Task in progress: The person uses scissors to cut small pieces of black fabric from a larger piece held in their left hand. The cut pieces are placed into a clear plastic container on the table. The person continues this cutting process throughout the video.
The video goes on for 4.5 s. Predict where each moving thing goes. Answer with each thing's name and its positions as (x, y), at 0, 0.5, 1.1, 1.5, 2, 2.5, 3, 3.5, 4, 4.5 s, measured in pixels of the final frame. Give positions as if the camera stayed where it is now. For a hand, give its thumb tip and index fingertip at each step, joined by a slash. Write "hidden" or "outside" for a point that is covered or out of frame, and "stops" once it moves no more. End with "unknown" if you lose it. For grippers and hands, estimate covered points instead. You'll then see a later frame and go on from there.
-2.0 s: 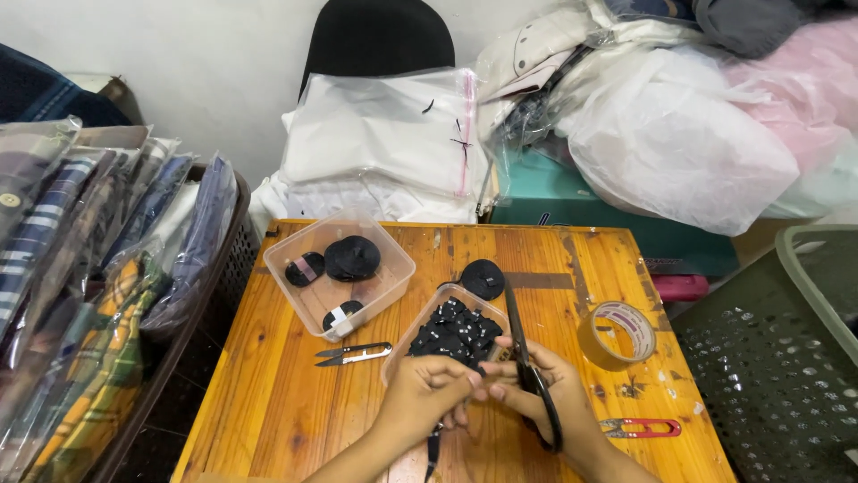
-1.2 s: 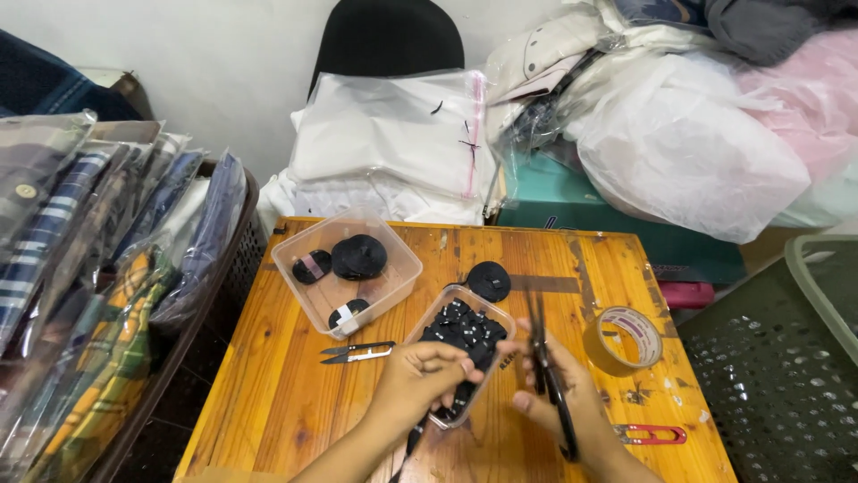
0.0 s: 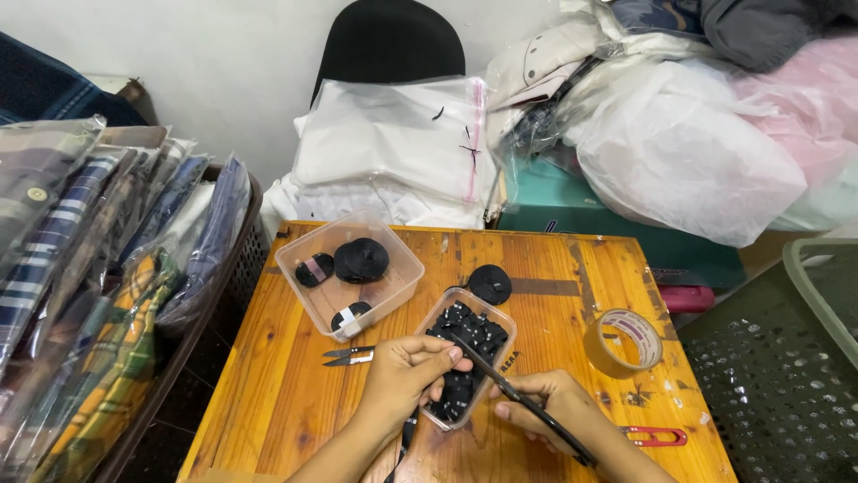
large black scissors: (517, 396) (530, 372) (554, 361) (532, 390) (527, 393) (523, 401) (518, 398) (530, 374) (552, 380) (522, 396)
black fabric ribbon strip: (409, 429) (424, 437) (505, 384) (405, 436) (394, 450) (411, 439) (411, 439) (425, 454) (486, 366) (406, 425)
left hand: (459, 350)/(464, 352) (479, 372)/(472, 361) (494, 392)/(500, 393) (450, 347)/(454, 344) (445, 343)/(448, 340) (464, 355)/(470, 354) (463, 357)/(466, 351) (484, 388)/(486, 360) (475, 374)/(481, 372) (444, 339)/(447, 340)
right hand: (495, 409)/(486, 400) (498, 397)/(501, 351) (521, 378)/(525, 345) (520, 420)/(499, 394) (507, 418)/(501, 405) (500, 415)/(499, 413) (496, 409)/(504, 418) (497, 400)/(498, 356) (527, 408)/(512, 354) (497, 412)/(487, 398)

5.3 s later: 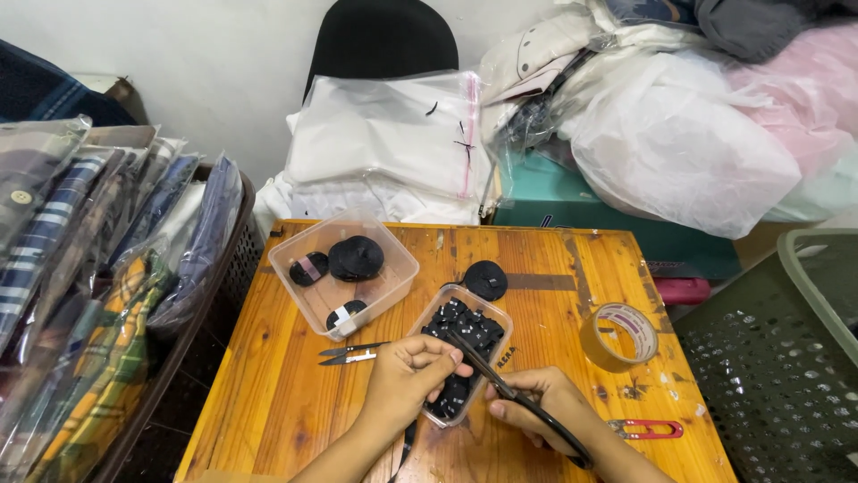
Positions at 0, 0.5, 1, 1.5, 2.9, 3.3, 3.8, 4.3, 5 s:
large black scissors: (515, 394) (514, 393) (527, 370) (551, 359) (515, 392) (515, 391) (531, 369) (545, 358) (518, 393)
black fabric ribbon strip: (409, 435) (409, 434) (423, 464) (495, 370) (409, 431) (408, 429) (425, 456) (494, 373) (402, 429)
left hand: (459, 354)/(462, 359) (458, 351)/(462, 358) (493, 398)/(483, 384) (482, 381)/(489, 390) (455, 350)/(463, 353) (450, 347)/(458, 347) (489, 387)/(480, 392) (480, 384)/(484, 390) (449, 347)/(450, 349)
right hand: (490, 406)/(486, 403) (487, 410)/(494, 411) (497, 389)/(498, 356) (516, 371)/(523, 336) (488, 403)/(491, 408) (489, 413)/(491, 404) (496, 386)/(498, 347) (508, 372)/(514, 341) (497, 411)/(485, 398)

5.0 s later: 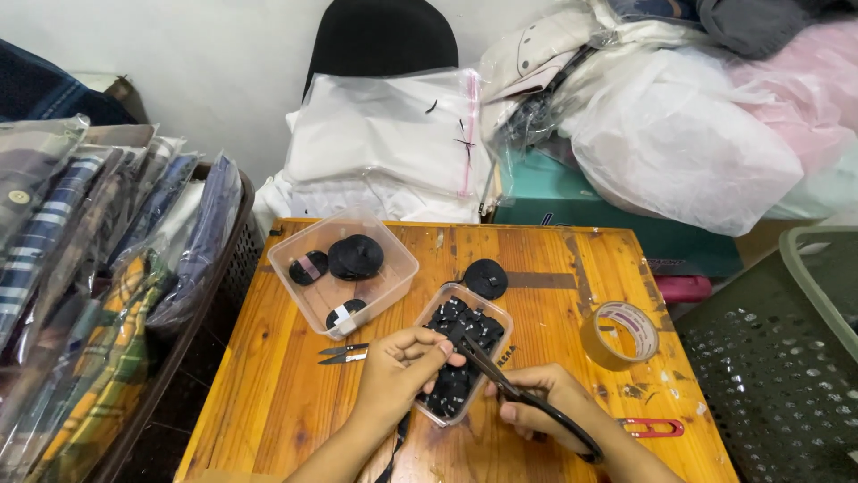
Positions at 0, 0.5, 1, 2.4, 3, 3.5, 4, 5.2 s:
large black scissors: (519, 392) (517, 391) (520, 385) (514, 385) (512, 386) (515, 387) (511, 387) (531, 365)
black fabric ribbon strip: (402, 428) (410, 435) (407, 433) (391, 428) (397, 426) (411, 426) (408, 428) (431, 453)
left hand: (449, 346)/(451, 348) (460, 354)/(462, 359) (457, 351)/(460, 356) (435, 336)/(436, 335) (430, 330)/(435, 335) (449, 343)/(453, 348) (446, 341)/(452, 347) (490, 393)/(490, 400)
right hand: (498, 410)/(485, 397) (495, 407)/(492, 404) (491, 402)/(492, 395) (497, 392)/(482, 391) (497, 397)/(486, 394) (495, 393)/(487, 398) (487, 391)/(493, 407) (496, 382)/(501, 344)

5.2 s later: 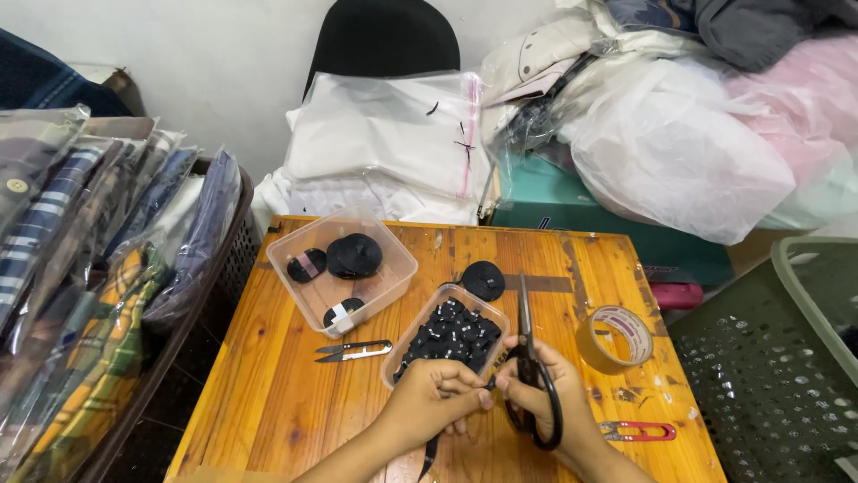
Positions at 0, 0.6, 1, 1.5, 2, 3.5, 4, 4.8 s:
large black scissors: (531, 365) (538, 373) (541, 448) (527, 441) (514, 433) (551, 426) (520, 376) (520, 376)
black fabric ribbon strip: (430, 451) (394, 427) (392, 443) (385, 457) (387, 454) (334, 452) (325, 432) (412, 382)
black thread snips: (354, 350) (354, 350) (354, 350) (354, 350) (354, 350) (372, 350) (364, 326) (463, 327)
left hand: (490, 392)/(490, 399) (455, 357)/(456, 359) (460, 366)/(463, 365) (457, 363)/(461, 361) (456, 361)/(462, 366) (348, 336)/(358, 343) (340, 322)/(348, 331) (457, 361)/(465, 343)
right hand: (495, 382)/(501, 345) (515, 399)/(518, 333) (554, 434)/(515, 441) (541, 474)/(520, 454) (524, 460)/(508, 435) (556, 465)/(558, 434) (531, 397)/(552, 372) (470, 353)/(444, 335)

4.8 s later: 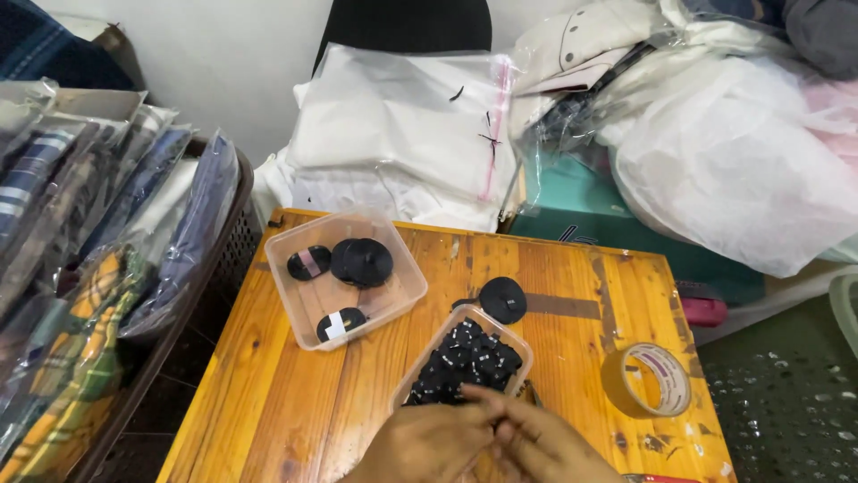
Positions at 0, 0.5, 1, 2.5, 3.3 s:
black fabric ribbon strip: (429, 448) (493, 416) (489, 423) (521, 468) (528, 478)
black thread snips: (488, 387) (567, 397) (551, 356) (545, 439) (535, 438)
left hand: (485, 455)/(494, 433) (490, 415)/(488, 409) (496, 436)/(487, 428) (535, 474)/(532, 412) outside/(544, 418)
right hand: (497, 423)/(465, 394) (506, 421)/(544, 416) (503, 388)/(538, 383) (559, 419)/(586, 473) (550, 423)/(553, 464)

